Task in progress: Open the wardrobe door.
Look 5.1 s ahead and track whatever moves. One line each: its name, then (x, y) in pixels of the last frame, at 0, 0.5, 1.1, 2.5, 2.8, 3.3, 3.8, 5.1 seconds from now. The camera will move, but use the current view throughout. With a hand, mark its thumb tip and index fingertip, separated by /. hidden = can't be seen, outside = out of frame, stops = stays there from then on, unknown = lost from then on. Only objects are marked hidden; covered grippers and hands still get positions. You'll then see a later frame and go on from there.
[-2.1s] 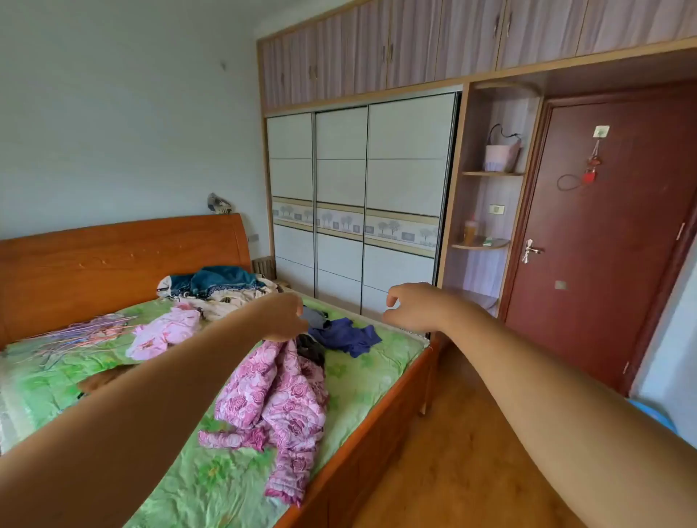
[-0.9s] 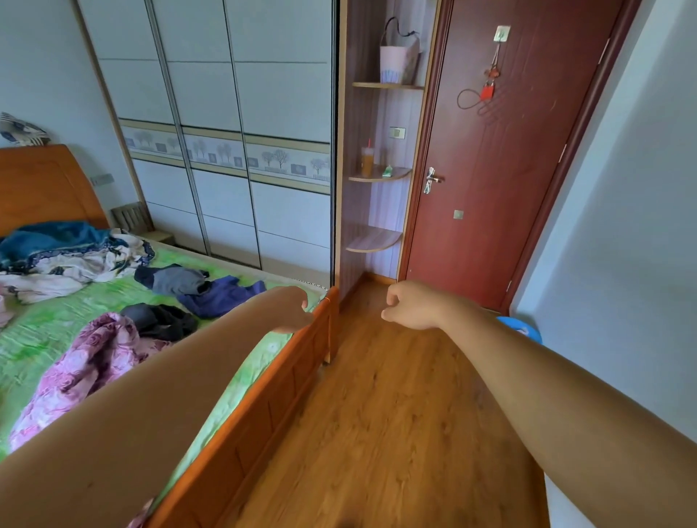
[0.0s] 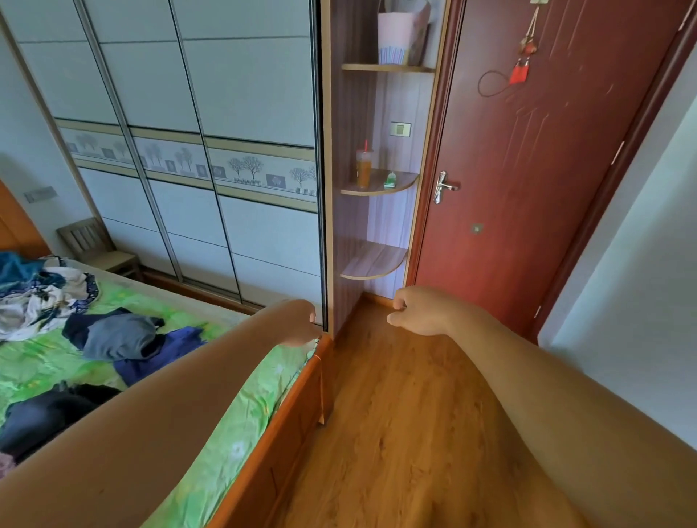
left hand: (319, 326)/(314, 318) (346, 246)/(338, 244) (302, 199)/(295, 198) (189, 180)/(180, 182) (184, 170)/(178, 174) (201, 165)/(198, 166) (219, 161)/(220, 164) (262, 145)/(267, 120)
right hand: (393, 313)/(401, 316) (395, 231)/(400, 233) (335, 189)/(338, 190) (209, 169)/(208, 170) (199, 162)/(199, 163) (216, 159)/(218, 161) (222, 160)/(230, 163) (289, 128)/(287, 98)

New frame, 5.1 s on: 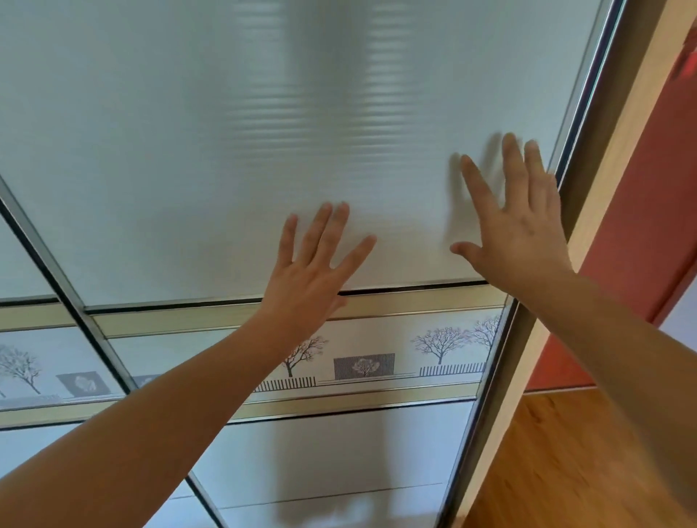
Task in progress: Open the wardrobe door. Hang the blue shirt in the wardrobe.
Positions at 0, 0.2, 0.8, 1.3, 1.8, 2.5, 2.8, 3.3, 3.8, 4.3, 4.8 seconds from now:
white sliding wardrobe door: (316, 218) (307, 216) (195, 224) (55, 213) outside outside outside outside outside hidden hidden
left hand: (340, 300)/(364, 231) (326, 305)/(352, 232) (234, 314)/(235, 237) (220, 277)/(132, 219) (192, 282)/(86, 239) (130, 282)/outside (128, 285)/outside (154, 342)/(138, 350) (303, 311)/(295, 316) (489, 382)/(479, 382) outside
right hand: (456, 246)/(472, 157) (444, 240)/(463, 147) (386, 152)/(427, 84) (242, 126)/(274, 108) (98, 136)/(139, 106) (12, 148)/(60, 104) (10, 160)/(55, 106) (250, 279)/(257, 287) (384, 308)/(392, 311) (569, 440)/(586, 446) outside

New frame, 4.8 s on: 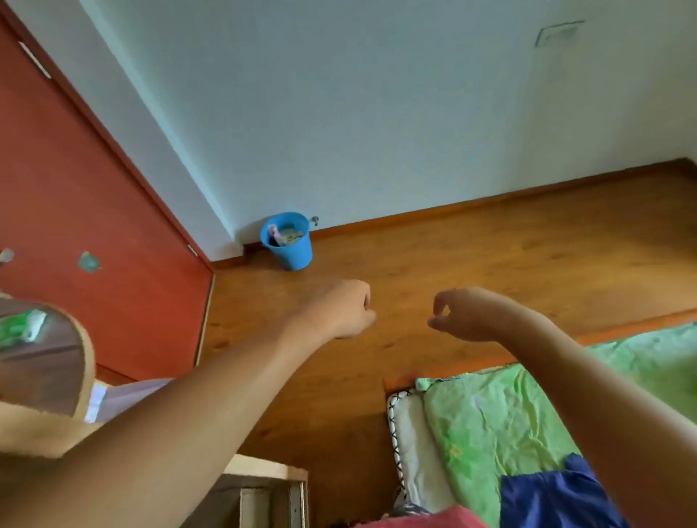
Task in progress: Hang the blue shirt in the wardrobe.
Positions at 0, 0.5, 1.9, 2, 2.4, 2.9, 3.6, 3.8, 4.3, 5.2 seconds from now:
blue button-up shirt: (555, 499) (555, 499) (555, 499) outside outside outside outside outside outside outside
left hand: (375, 308)/(371, 306) (536, 366)/(541, 365) outside outside outside outside outside outside outside unknown
right hand: (427, 319)/(437, 316) (634, 457)/(651, 469) outside outside outside outside unknown

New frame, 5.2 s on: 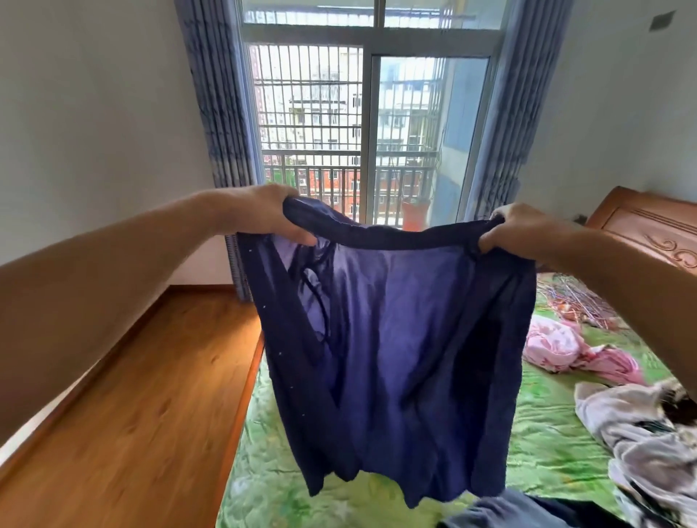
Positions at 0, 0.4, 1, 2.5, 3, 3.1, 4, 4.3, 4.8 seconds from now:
blue button-up shirt: (397, 354) (387, 346) (407, 355) outside hidden hidden hidden hidden hidden
left hand: (312, 246)/(301, 226) (285, 187)/(291, 185) (317, 215)/(330, 216) outside unknown
right hand: (478, 253)/(486, 244) (490, 221)/(509, 221) (525, 250)/(535, 245) unknown

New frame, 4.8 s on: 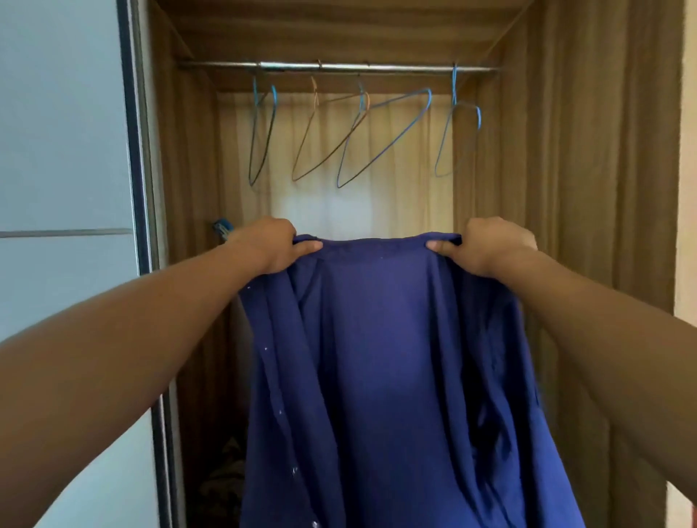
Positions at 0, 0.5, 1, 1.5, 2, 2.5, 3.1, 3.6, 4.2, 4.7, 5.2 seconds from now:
blue button-up shirt: (392, 392) (372, 339) (368, 461) (352, 477) stops
blue wire hanger: (381, 131) (381, 131) (381, 131) (381, 131) (381, 131) (373, 130) (376, 144) (367, 141) (420, 285) (377, 320) (352, 351)
left hand: (322, 242)/(285, 256) (316, 246)/(290, 257) (309, 409)/(285, 423) (324, 412)/(307, 405) (328, 242)/(315, 232) (330, 194)/(320, 179) (318, 201)/(310, 187) (315, 194)/(306, 181) (368, 280)/(360, 277) (349, 313)/(347, 302) (328, 321)/(328, 323)
right hand: (429, 240)/(474, 256) (403, 245)/(432, 254) (384, 411)/(405, 428) (374, 412)/(394, 421) (359, 219)/(385, 232) (411, 81)/(411, 103) (361, 87)/(360, 83) (378, 55)/(374, 70) (392, 158)/(391, 167) (428, 210)/(416, 217) (446, 307)/(439, 331)

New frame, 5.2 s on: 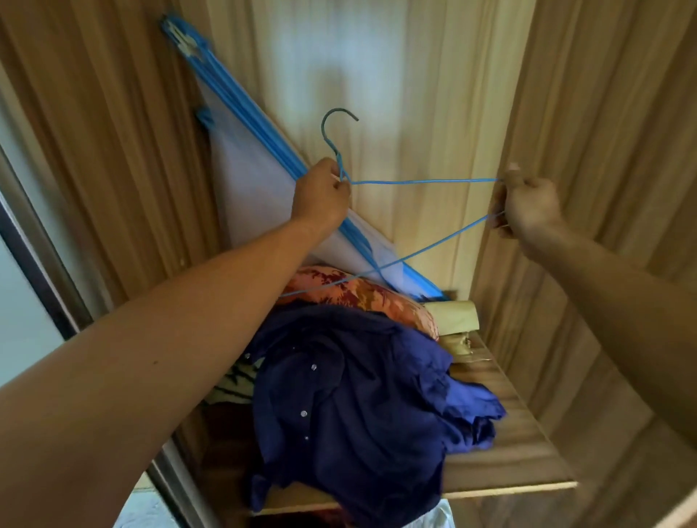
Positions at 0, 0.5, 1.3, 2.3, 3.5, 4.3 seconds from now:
blue button-up shirt: (359, 408) (359, 408) (414, 368) (427, 313) (432, 286) outside
blue wire hanger: (370, 223) (368, 250) (317, 285) (357, 273) (445, 210) (472, 49)
left hand: (340, 180)/(340, 184) (366, 201)/(372, 194) (352, 238)/(358, 236) (384, 223)/(383, 219) (330, 186)/(333, 193) (420, 10)/outside
right hand: (513, 164)/(497, 199) (441, 291)/(448, 300) (443, 280)/(442, 280) (396, 198)/(402, 212) (461, 155)/(494, 172) outside

